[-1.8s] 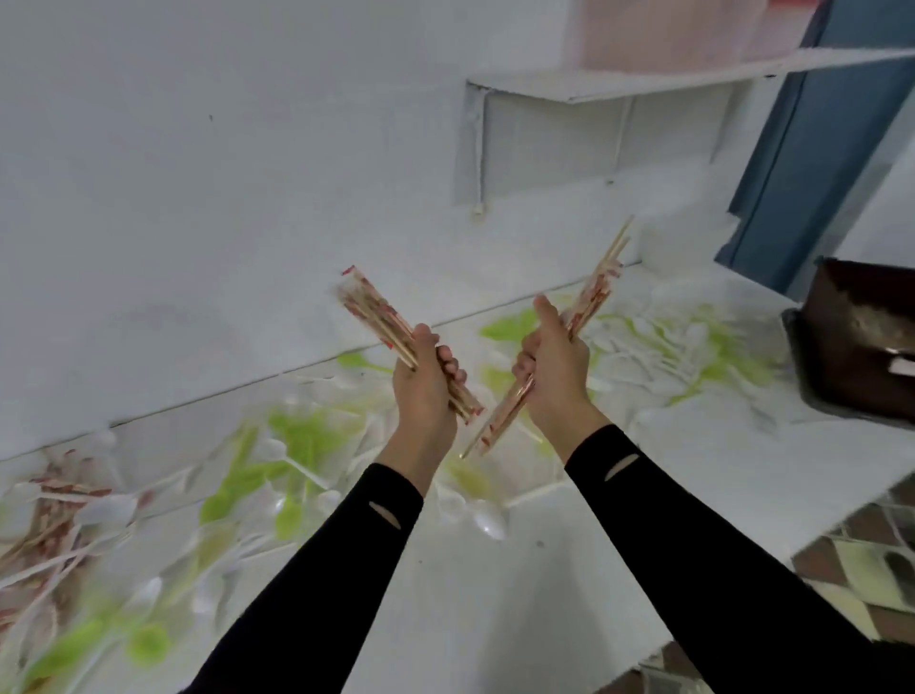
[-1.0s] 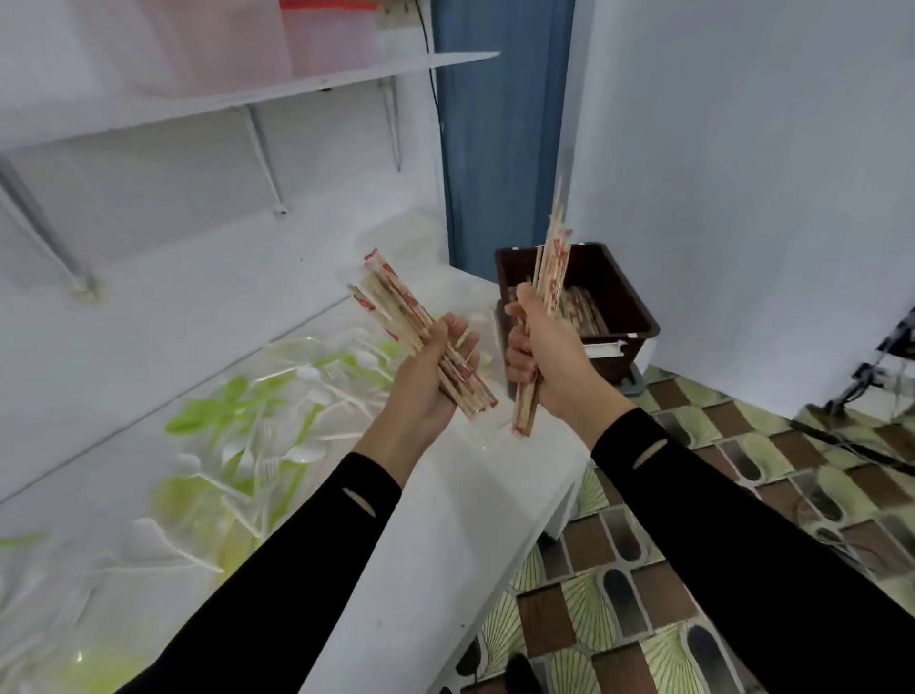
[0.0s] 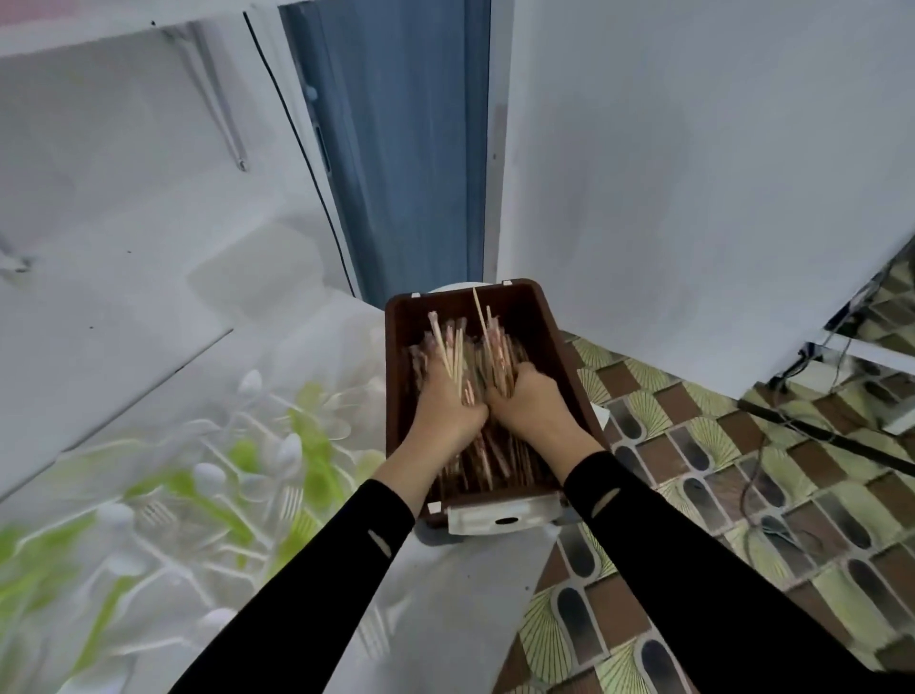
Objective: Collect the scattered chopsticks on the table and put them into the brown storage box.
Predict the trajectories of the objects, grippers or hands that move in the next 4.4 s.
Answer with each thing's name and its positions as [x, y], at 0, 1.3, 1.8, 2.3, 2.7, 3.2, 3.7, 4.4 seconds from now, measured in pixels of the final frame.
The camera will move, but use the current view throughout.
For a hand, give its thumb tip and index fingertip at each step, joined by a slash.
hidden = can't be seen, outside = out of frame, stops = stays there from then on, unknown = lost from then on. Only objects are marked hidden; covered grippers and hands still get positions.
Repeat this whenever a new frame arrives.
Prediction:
bundle of wrapped chopsticks: [457, 384] [446, 401] [454, 398] hidden hidden hidden hidden hidden
bundle of wrapped chopsticks: [503, 379] [510, 398] [505, 401] hidden hidden hidden hidden hidden
left hand: [489, 399]/[451, 341] [449, 387]/[426, 343] [466, 401]/[445, 363] [325, 468]/[351, 456] outside unknown
right hand: [489, 387]/[506, 384] [495, 399]/[498, 386] [474, 431]/[505, 443] [376, 487]/[387, 505] outside unknown

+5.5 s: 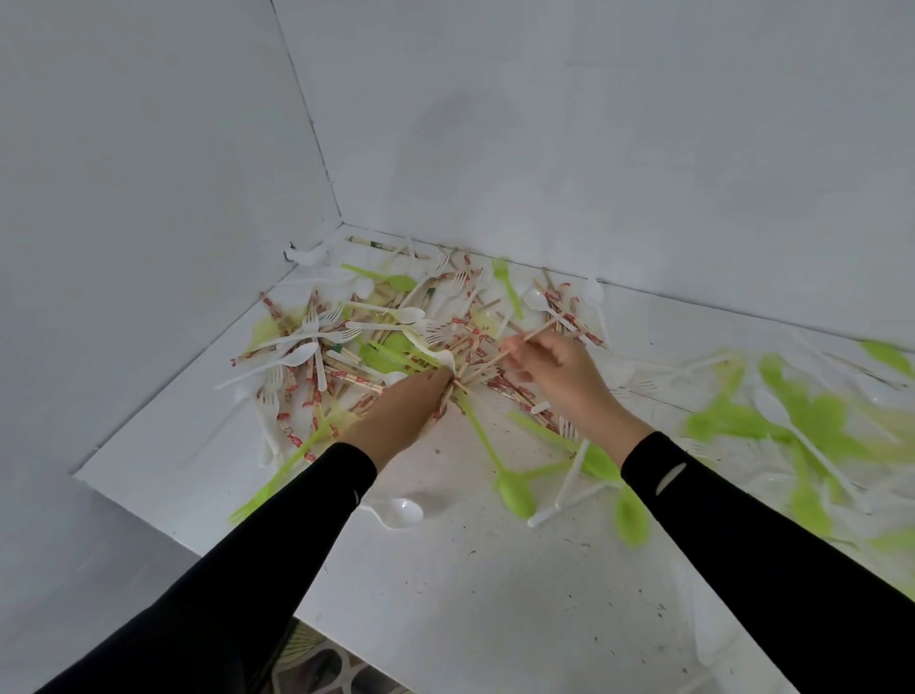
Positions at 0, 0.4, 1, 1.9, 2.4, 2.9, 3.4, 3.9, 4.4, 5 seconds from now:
bundle of wrapped chopsticks: hidden [441, 341] [458, 266] [441, 293] [433, 312] [439, 288] [510, 342] [507, 334] [482, 246] [506, 291]
bundle of wrapped chopsticks: hidden hidden hidden [564, 321] [556, 332] [588, 328] [615, 338] [642, 344] [659, 276] [604, 298]
left hand: [438, 399]/[442, 385] [475, 349]/[471, 348] [480, 253]/[488, 274] [455, 299]/[463, 304] [441, 312]/[433, 320] [444, 281]/[437, 290] [510, 346]/[515, 352] [514, 337]/[500, 344] [497, 241]/[504, 250] [518, 297]/[521, 302]
right hand: [513, 343]/[503, 349] [511, 391]/[521, 393] [568, 341]/[559, 351] [567, 326]/[574, 333] [529, 337]/[554, 338] [576, 338]/[590, 352] [601, 346]/[609, 354] [630, 332]/[625, 341] [644, 251]/[633, 273] [596, 295]/[596, 320]

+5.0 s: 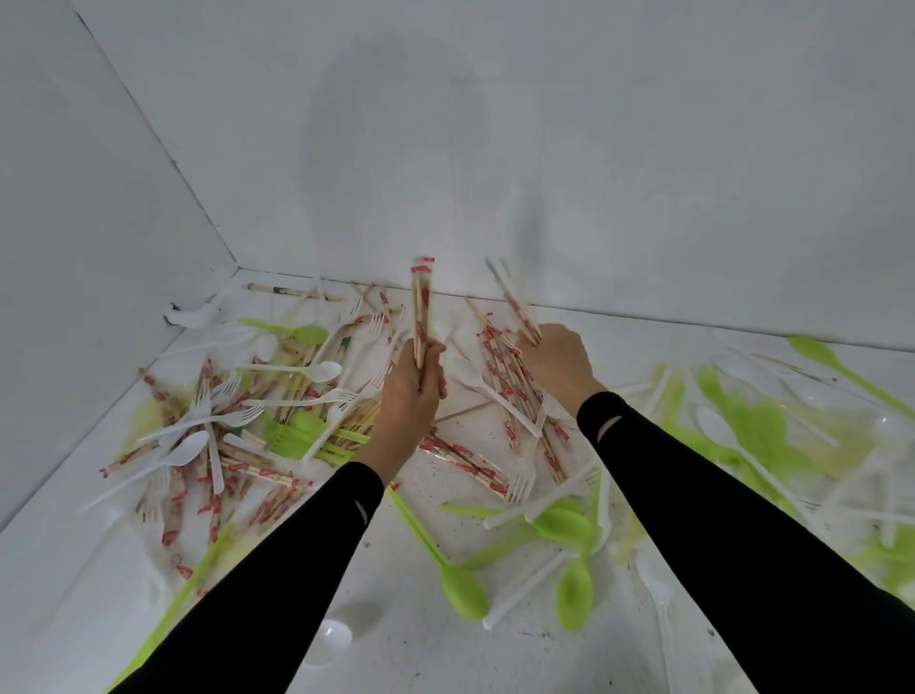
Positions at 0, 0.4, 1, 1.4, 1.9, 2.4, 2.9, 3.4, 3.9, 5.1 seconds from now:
bundle of wrapped chopsticks: [422, 343] [430, 385] [422, 389] [444, 441] [450, 444] [434, 402] [395, 321] [394, 371] [438, 382] [907, 315]
bundle of wrapped chopsticks: [532, 332] [549, 369] [556, 378] [556, 375] [610, 325] [567, 329] [549, 378] [518, 403] [589, 332] outside
left hand: [436, 349]/[441, 353] [447, 401]/[438, 396] [441, 387]/[421, 395] [452, 454]/[453, 439] [453, 451]/[464, 432] [447, 415]/[444, 405] [405, 329]/[414, 326] [410, 370]/[405, 361] [455, 391]/[446, 404] outside
right hand: [523, 331]/[527, 358] [543, 386]/[557, 380] [544, 389]/[560, 396] [540, 400]/[556, 402] [591, 326]/[597, 334] [554, 331]/[545, 339] [532, 385]/[539, 405] [520, 428]/[528, 428] [553, 352]/[556, 348] outside

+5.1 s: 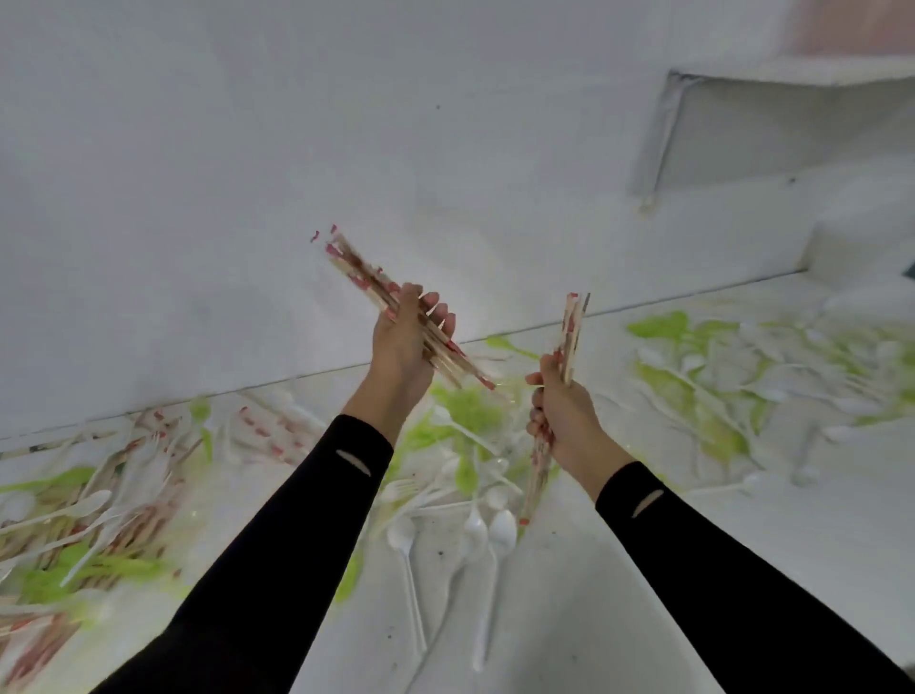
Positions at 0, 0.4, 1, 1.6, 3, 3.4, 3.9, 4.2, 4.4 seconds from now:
bundle of wrapped chopsticks: [406, 309] [723, 332] [910, 345] outside outside outside hidden hidden hidden
bundle of wrapped chopsticks: [552, 405] [843, 394] outside outside outside outside hidden hidden hidden
left hand: [417, 285]/[423, 295] [743, 308]/[749, 315] outside outside outside outside [906, 384]/outside [673, 468]/[707, 459] [531, 535]/[559, 518]
right hand: [542, 356]/[528, 383] [831, 339]/[838, 376] outside outside outside outside outside [745, 477]/[725, 480] [601, 523]/[585, 532]

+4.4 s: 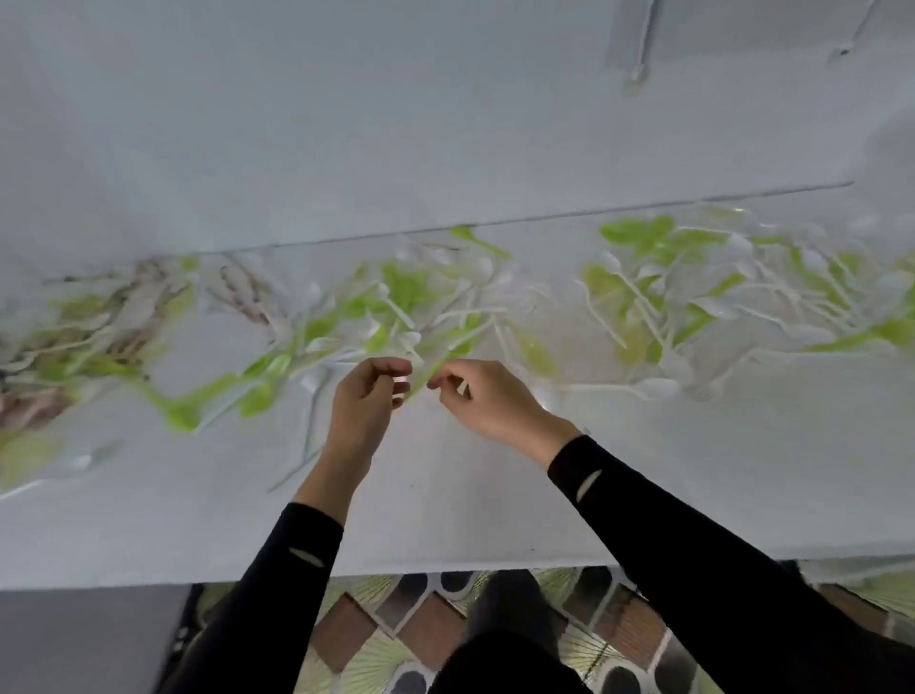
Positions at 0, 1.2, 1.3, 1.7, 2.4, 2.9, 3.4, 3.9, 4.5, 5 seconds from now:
bundle of wrapped chopsticks: hidden hidden hidden [41, 347] [204, 297] [215, 314] [186, 276] [125, 236] [166, 265] [101, 244]
bundle of wrapped chopsticks: hidden [216, 296] [216, 296] [216, 296] [216, 296] [216, 296] [234, 303] [236, 295] [183, 203] [245, 278]
left hand: [384, 383]/[407, 371] [14, 418]/[26, 397] [36, 410]/[36, 393] [47, 342]/[60, 349] [206, 289]/[232, 281] [210, 317]/[221, 308] [187, 268]/[200, 262] [130, 231]/[142, 227] [178, 268]/[182, 265] [117, 252]/[114, 270]
right hand: [442, 382]/[429, 388] [103, 357]/[100, 366] [113, 350]/[111, 358] [174, 318]/[172, 320] [279, 303]/[288, 301] [278, 288]/[295, 293] [261, 285]/[273, 290] [255, 297]/[270, 304] [217, 203]/[213, 207] [255, 282]/[266, 285]

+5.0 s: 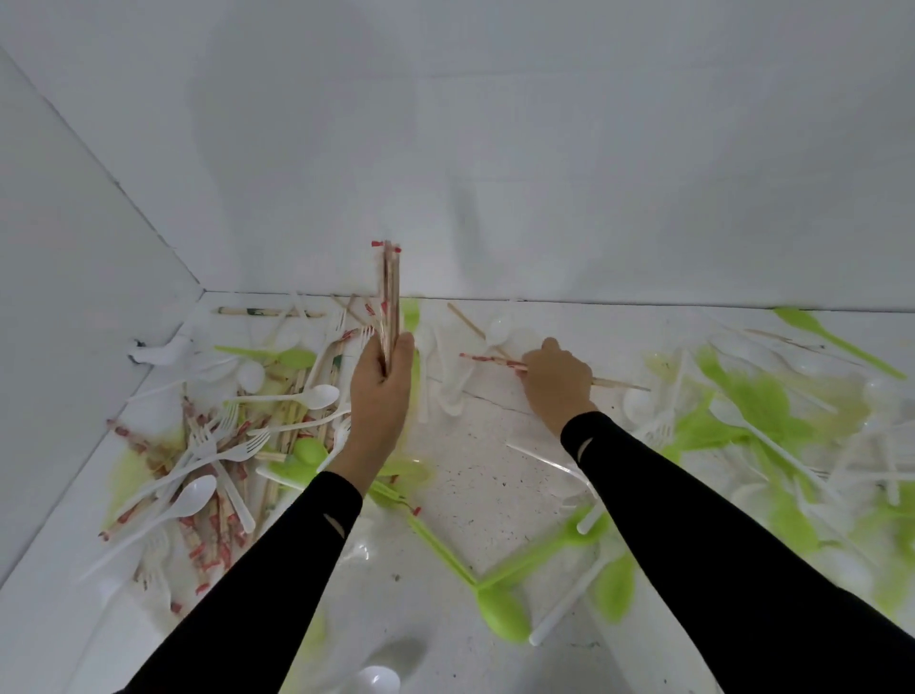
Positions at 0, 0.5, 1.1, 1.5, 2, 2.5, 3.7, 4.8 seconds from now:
bundle of wrapped chopsticks: [389, 322] [329, 366] [211, 462] [278, 479] [276, 479] [271, 463] [318, 460] [235, 494]
bundle of wrapped chopsticks: [540, 371] [550, 288] [417, 412] [367, 466] [456, 473] [392, 519] [366, 509] [361, 478]
left hand: [407, 335]/[404, 363] [349, 355]/[364, 371] [240, 439]/[276, 476] [284, 492]/[299, 470] [288, 479]/[280, 470] [298, 458]/[282, 483] [346, 471]/[330, 473] [259, 494]/[266, 488]
right hand: [528, 365]/[534, 366] [527, 289]/[526, 301] [417, 414]/[419, 430] [375, 466]/[350, 457] [473, 469]/[464, 459] [396, 528]/[359, 493] [374, 490]/[360, 489] [331, 451]/[360, 478]

